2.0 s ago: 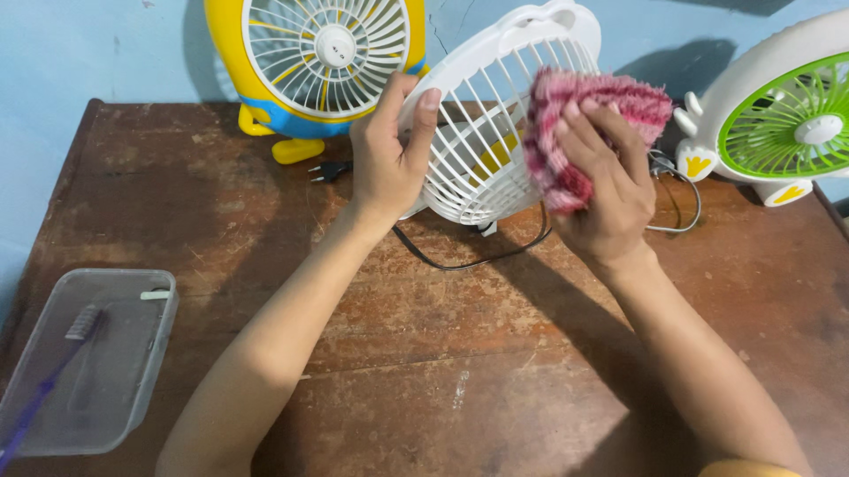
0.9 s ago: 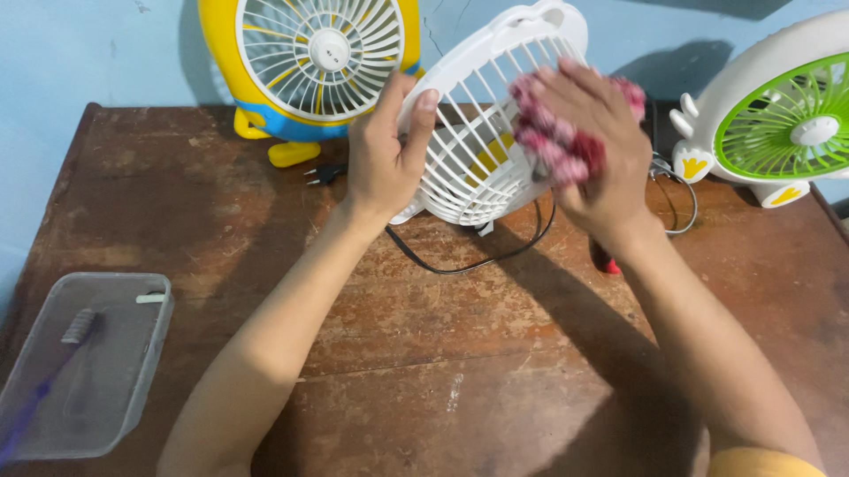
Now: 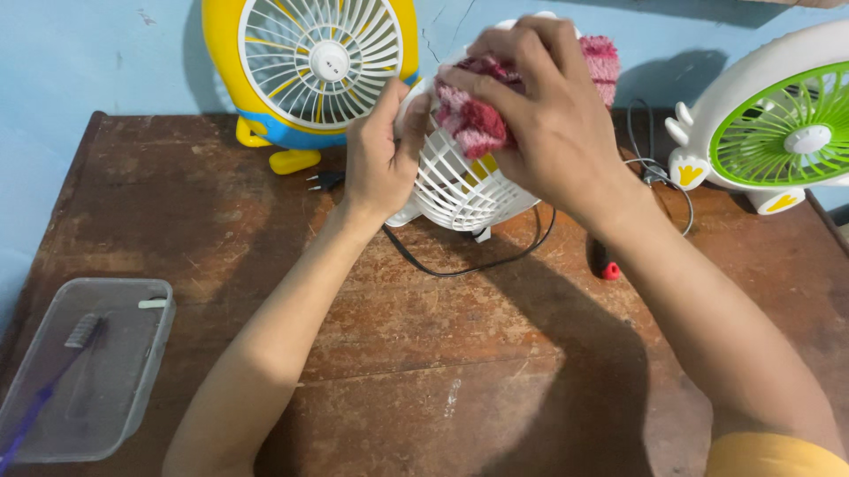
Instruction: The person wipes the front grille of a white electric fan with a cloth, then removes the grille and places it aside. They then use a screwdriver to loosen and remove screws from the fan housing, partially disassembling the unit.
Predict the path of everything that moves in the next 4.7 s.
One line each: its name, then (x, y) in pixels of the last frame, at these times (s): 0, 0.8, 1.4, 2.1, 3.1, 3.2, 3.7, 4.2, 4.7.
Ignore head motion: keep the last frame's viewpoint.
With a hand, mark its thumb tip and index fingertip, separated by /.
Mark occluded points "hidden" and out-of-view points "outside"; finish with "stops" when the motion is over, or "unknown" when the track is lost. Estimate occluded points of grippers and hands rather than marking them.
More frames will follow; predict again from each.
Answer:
white fan body with rear grille: (480, 139) (480, 135) (490, 127) (494, 124) (490, 123) (489, 121) (500, 119) stops
pink and red striped cloth: (511, 93) (521, 105) (519, 170) (528, 180) (521, 183) (510, 176) (505, 182) (476, 164) (507, 205)
left hand: (426, 103)/(422, 117) (423, 104)/(424, 114) (403, 101)/(420, 114) (411, 100)/(433, 121) (401, 96)/(428, 111) (405, 97)/(429, 105) (414, 95)/(433, 120) (409, 97)/(432, 81) (428, 98)/(431, 110)
right hand: (492, 135)/(456, 76) (495, 137)/(451, 93) (473, 204)/(443, 180) (488, 216)/(448, 192) (483, 217)/(446, 191) (465, 210)/(431, 179) (448, 206)/(414, 187) (432, 206)/(413, 173) (461, 242)/(432, 220)

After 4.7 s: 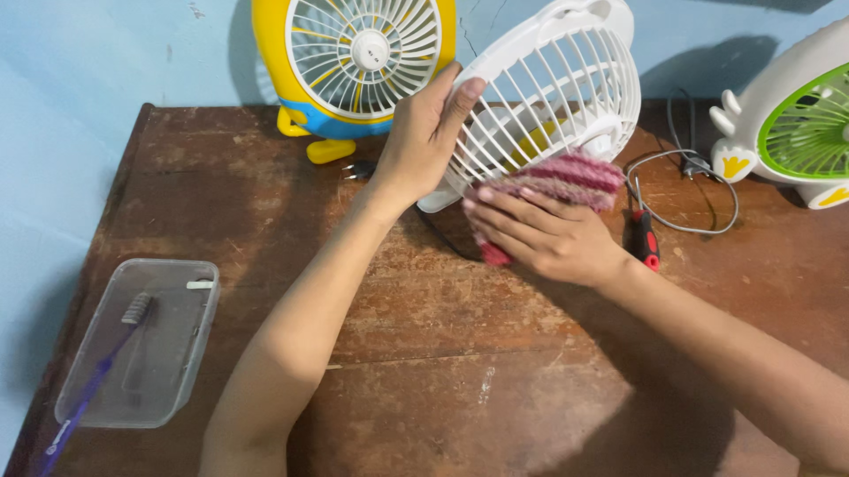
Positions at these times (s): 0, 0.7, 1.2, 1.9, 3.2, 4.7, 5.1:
white fan body with rear grille: (541, 109) (559, 148) (568, 138) (554, 105) (549, 92) (542, 99) (540, 101)
pink and red striped cloth: (547, 196) (677, 152) (675, 140) (650, 129) (616, 159) (627, 162) (570, 182)
left hand: (471, 87)/(470, 101) (470, 82)/(476, 105) (603, 186)/(596, 81) (601, 106)/(609, 29) (595, 89)/(608, 18) (593, 84)/(596, 10) (596, 78)/(597, 3)
right hand: (499, 233)/(470, 211) (655, 161)/(656, 126) (650, 154)/(670, 104) (619, 153)/(637, 102) (560, 201)/(576, 164) (593, 176)/(636, 135) (522, 220)/(531, 179)

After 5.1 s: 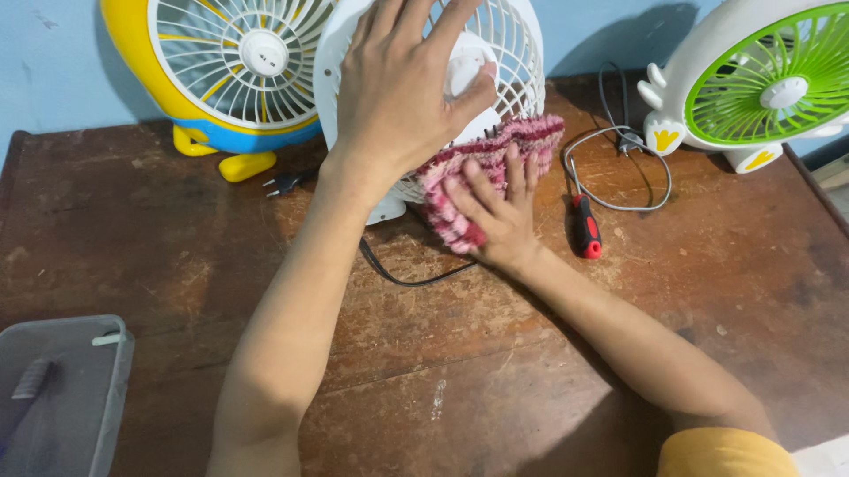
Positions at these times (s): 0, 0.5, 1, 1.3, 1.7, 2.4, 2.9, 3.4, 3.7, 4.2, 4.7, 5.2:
pink and red striped cloth: (486, 175) (548, 138) (513, 165) (543, 139) (508, 141) (553, 13) (528, 107) outside (533, 69) outside (511, 71) outside
left hand: (487, 66)/outside (480, 66)/outside (482, 60)/(458, 1) (482, 63)/outside (483, 67)/outside (483, 68)/outside (487, 83)/outside (485, 74)/outside (487, 82)/outside (489, 84)/outside (512, 117)/outside (499, 100)/outside
right hand: (444, 218)/(444, 176) (519, 160)/(528, 127) (488, 188)/(514, 140) (514, 166)/(520, 138) (473, 168)/(490, 117) (549, 34)/(541, 32) (516, 131)/(522, 71) (530, 12)/(533, 31) (536, 96)/(532, 38) outside (502, 95)/(487, 30) (512, 6)/outside

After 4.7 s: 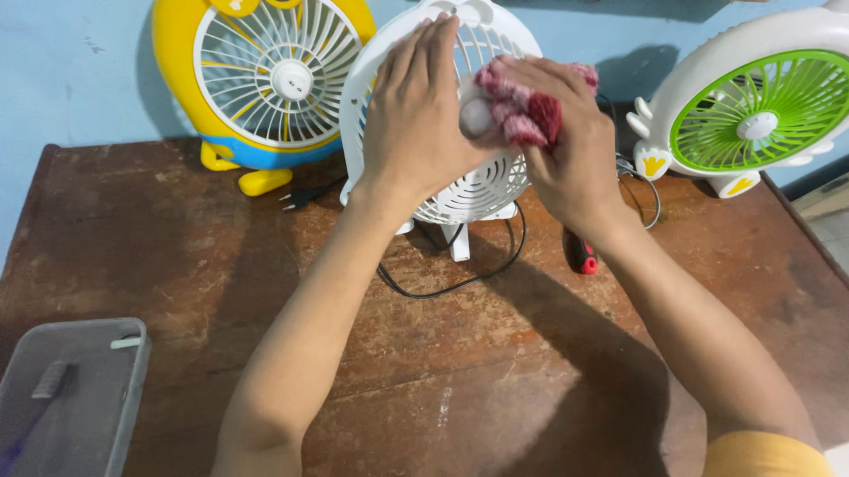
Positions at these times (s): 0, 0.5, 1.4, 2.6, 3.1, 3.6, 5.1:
white fan body with rear grille: (446, 114) (454, 117) (481, 162) (457, 175) (450, 183) (427, 163) (446, 173)
pink and red striped cloth: (528, 103) (525, 28) (610, 206) (597, 258) stops
left hand: (521, 143)/(446, 22) (510, 127)/(458, 31) (429, 154)/(379, 80) (492, 263)/(475, 193) (567, 244)/(535, 198) (506, 276)/(500, 247) (338, 168)/(327, 148)
right hand: (513, 123)/(502, 68) (522, 47)/(519, 21) (611, 188)/(628, 162) (542, 144)/(495, 132) (524, 133)/(511, 133) (597, 187)/(523, 97) (521, 191)/(535, 152)

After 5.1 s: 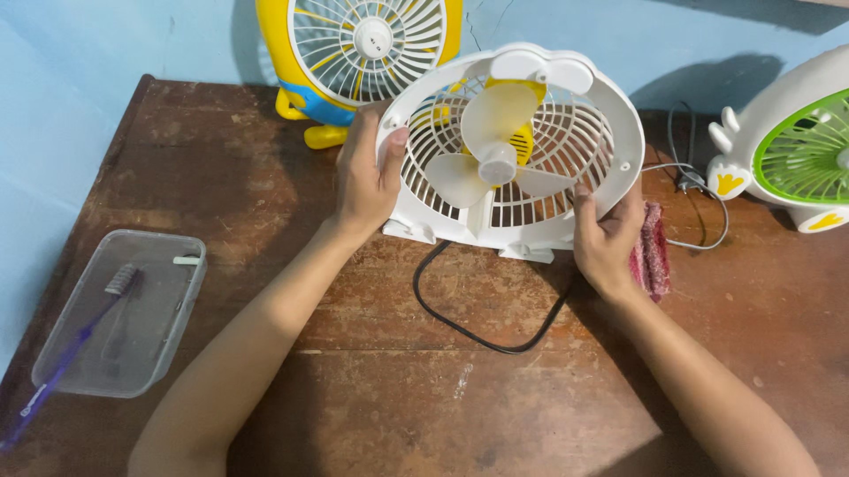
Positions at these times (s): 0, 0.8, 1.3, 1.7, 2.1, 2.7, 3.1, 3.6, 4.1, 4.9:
white fan body with rear grille: (509, 154) (528, 150) (530, 146) (531, 144) (529, 145) (517, 149) (508, 134) (515, 145) (524, 148) (529, 144)
yellow and blue cartoon fan front cover: (362, 37) (362, 37) (363, 21) outside outside (532, 112) (528, 142) (522, 153) (525, 151) (529, 147)
left hand: (406, 130)/(399, 111) (307, 40)/(249, 16) (297, 35)/(299, 43) (171, 28)/(204, 24) outside (401, 113)/(395, 111) (424, 157)/(396, 133) (420, 169)/(395, 122) (427, 173)/(390, 107) (428, 176)/(388, 115)
right hand: (583, 186)/(605, 148) (598, 177)/(623, 138) (599, 180)/(628, 137) (600, 178)/(627, 136) (599, 178)/(628, 137) (613, 179)/(600, 157) (679, 176)/(611, 127) (658, 174)/(616, 132) (638, 182)/(622, 140) (617, 162)/(671, 113)

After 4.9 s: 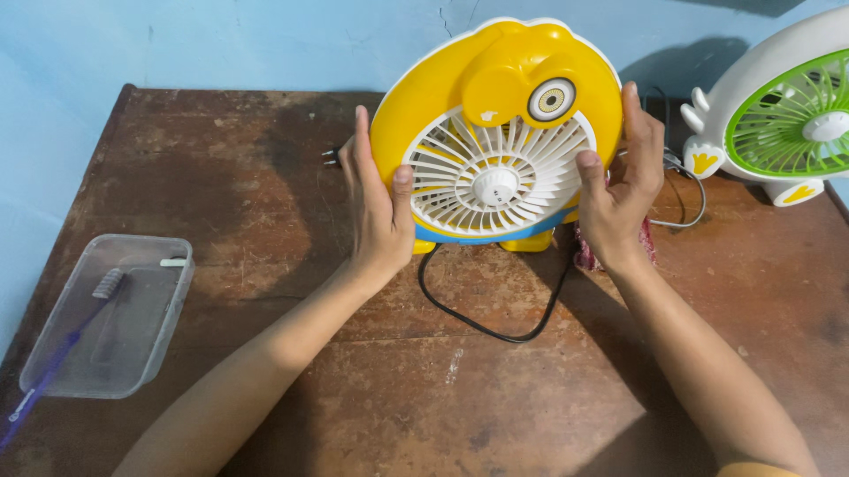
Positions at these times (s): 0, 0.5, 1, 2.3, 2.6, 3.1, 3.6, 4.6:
white fan body with rear grille: (496, 133) (497, 136) (498, 128) (497, 131) (485, 132) (503, 130) (479, 129) (468, 157)
yellow and blue cartoon fan front cover: (496, 135) (497, 139) (498, 132) (497, 134) (480, 135) (443, 145) (417, 119) (413, 98)
left hand: (401, 169)/(360, 114) (401, 169)/(366, 112) (407, 162)/(367, 115) (403, 142)/(382, 96) (396, 131)/(361, 98) (487, 237)/(403, 112) (445, 182)/(394, 117) (383, 166)/(394, 113)
right hand: (582, 144)/(629, 94) (598, 137)/(630, 95) (594, 130)/(632, 81) (601, 137)/(604, 121) (566, 168)/(586, 147) (463, 285)/(486, 210) (439, 274)/(447, 228) (600, 110)/(618, 68)

